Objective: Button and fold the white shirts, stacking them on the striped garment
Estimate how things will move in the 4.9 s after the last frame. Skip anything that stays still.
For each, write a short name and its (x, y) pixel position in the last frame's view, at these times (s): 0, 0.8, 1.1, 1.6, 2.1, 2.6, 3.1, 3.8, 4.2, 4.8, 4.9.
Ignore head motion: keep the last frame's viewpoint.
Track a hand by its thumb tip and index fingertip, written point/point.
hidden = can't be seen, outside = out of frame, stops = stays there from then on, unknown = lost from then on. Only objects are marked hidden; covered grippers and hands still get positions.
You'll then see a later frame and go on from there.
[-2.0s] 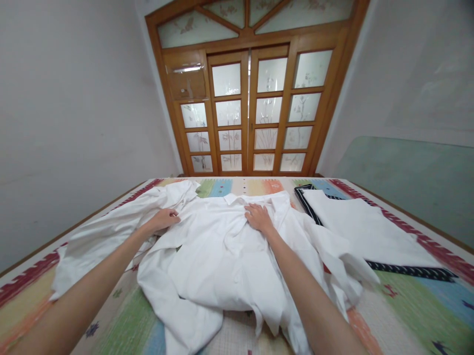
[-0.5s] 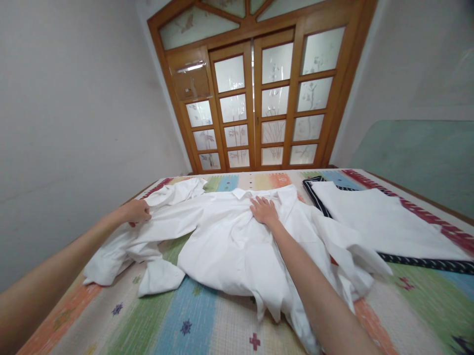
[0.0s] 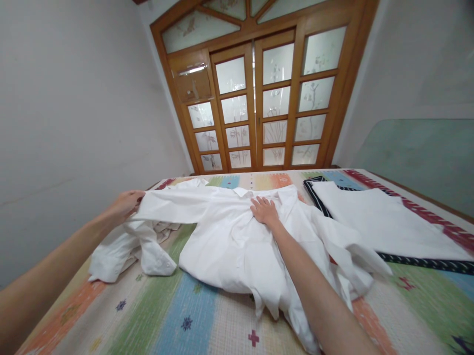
white button-up shirt: (244, 239) (243, 239) (244, 240) (245, 240) (250, 242) stops
left hand: (146, 195)/(149, 200) (154, 183)/(145, 183) (147, 193)/(135, 192) (220, 189)/(219, 185) (246, 200)/(241, 193) (240, 202)/(241, 203) (239, 204)/(240, 206) (240, 201)/(242, 200) (239, 203)/(245, 202) (244, 198)/(242, 200) (244, 197)/(242, 200)
right hand: (252, 207)/(251, 200) (251, 206)/(252, 200) (252, 206)/(253, 199) (253, 207)/(252, 202) (256, 205)/(255, 201) (256, 202)/(253, 198) (254, 195)/(253, 194) (254, 195)/(256, 192) (254, 193)/(255, 193) stops

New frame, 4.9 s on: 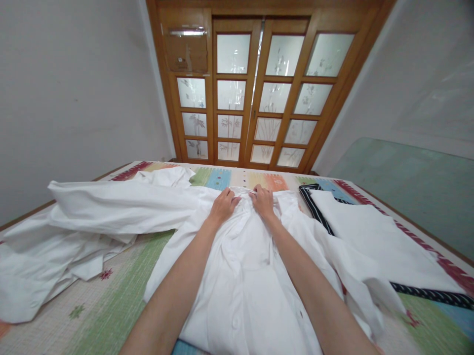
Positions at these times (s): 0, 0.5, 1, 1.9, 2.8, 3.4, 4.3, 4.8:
left hand: (238, 199)/(235, 201) (231, 196)/(229, 197) (227, 196)/(225, 194) (224, 196)/(223, 194) (231, 199)/(232, 192) (236, 207)/(235, 200) (233, 218)/(228, 206) unknown
right hand: (251, 193)/(252, 193) (249, 191)/(255, 195) (255, 191)/(256, 192) (257, 193)/(255, 193) (258, 194)/(253, 195) (253, 200)/(252, 200) (243, 224)/(253, 211) (247, 212)/(257, 201)

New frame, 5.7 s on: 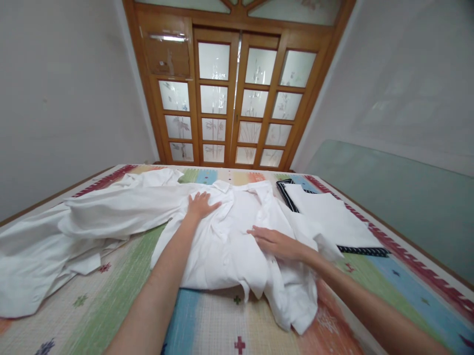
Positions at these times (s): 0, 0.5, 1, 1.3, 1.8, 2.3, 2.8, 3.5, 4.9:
white button-up shirt: (231, 232) (240, 234) (234, 233) (239, 236) (237, 238) (234, 243) (231, 254) (232, 267) (237, 263)
left hand: (220, 204)/(210, 196) (200, 230)/(203, 227) (164, 273)/(163, 257) (184, 256)/(181, 241) (173, 282)/(174, 276) (160, 232)/(164, 227) (151, 292)/(159, 250) unknown
right hand: (255, 241)/(244, 235) (324, 309)/(304, 281) (323, 278)/(304, 267) (343, 267)/(328, 262) (373, 298)/(352, 292) (290, 278)/(290, 277) (300, 252)/(301, 262) (324, 324)/(306, 306) unknown

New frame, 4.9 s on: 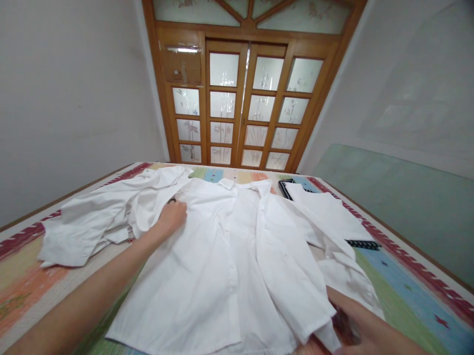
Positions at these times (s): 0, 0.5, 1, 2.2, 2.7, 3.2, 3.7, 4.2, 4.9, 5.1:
white button-up shirt: (238, 247) (241, 247) (242, 250) (242, 251) (241, 254) (242, 254) (243, 255) (243, 256) (244, 258) (246, 254)
left hand: (187, 213)/(185, 208) (242, 244)/(237, 229) (232, 238)/(225, 240) (235, 295)/(225, 299) (230, 306)/(228, 307) (241, 340)/(227, 313) (237, 337)/(228, 331) (232, 344)/(228, 341) (251, 227)/(245, 228) (262, 223)/(256, 214)

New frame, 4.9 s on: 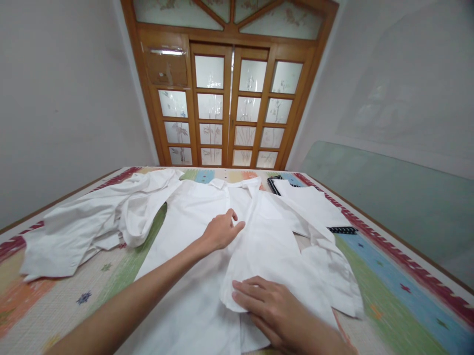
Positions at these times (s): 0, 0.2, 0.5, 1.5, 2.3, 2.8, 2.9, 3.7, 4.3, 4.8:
white button-up shirt: (236, 251) (238, 249) (240, 248) (227, 249) (228, 251) (231, 252) (230, 252) (230, 248) (231, 248) (228, 237)
left hand: (242, 222)/(236, 224) (252, 219)/(246, 211) (253, 219)/(251, 216) (228, 218)/(226, 222) (229, 220)/(226, 224) stops
right hand: (253, 316)/(231, 301) (249, 326)/(234, 314) (243, 323)/(233, 311) (354, 311)/(336, 290) (357, 335)/(351, 332) (350, 344)/(347, 344) (352, 323)/(343, 315) (342, 202)/(338, 209) (292, 198)/(291, 201) unknown

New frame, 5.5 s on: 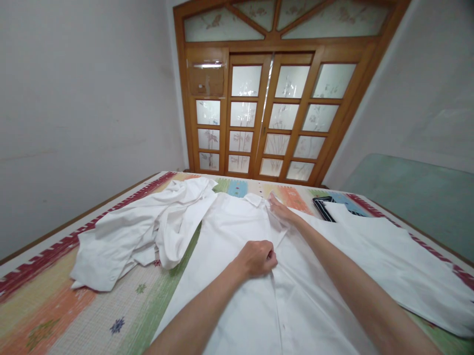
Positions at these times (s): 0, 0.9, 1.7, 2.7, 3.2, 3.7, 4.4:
left hand: (273, 257)/(271, 259) (272, 262)/(267, 263) (272, 262)/(267, 263) (270, 263)/(266, 266) stops
right hand: (269, 206)/(267, 195) (276, 201)/(270, 201) (280, 202)/(279, 203) (282, 207)/(281, 202) (285, 207)/(285, 208) (283, 205)/(282, 204) (282, 200)/(286, 202)

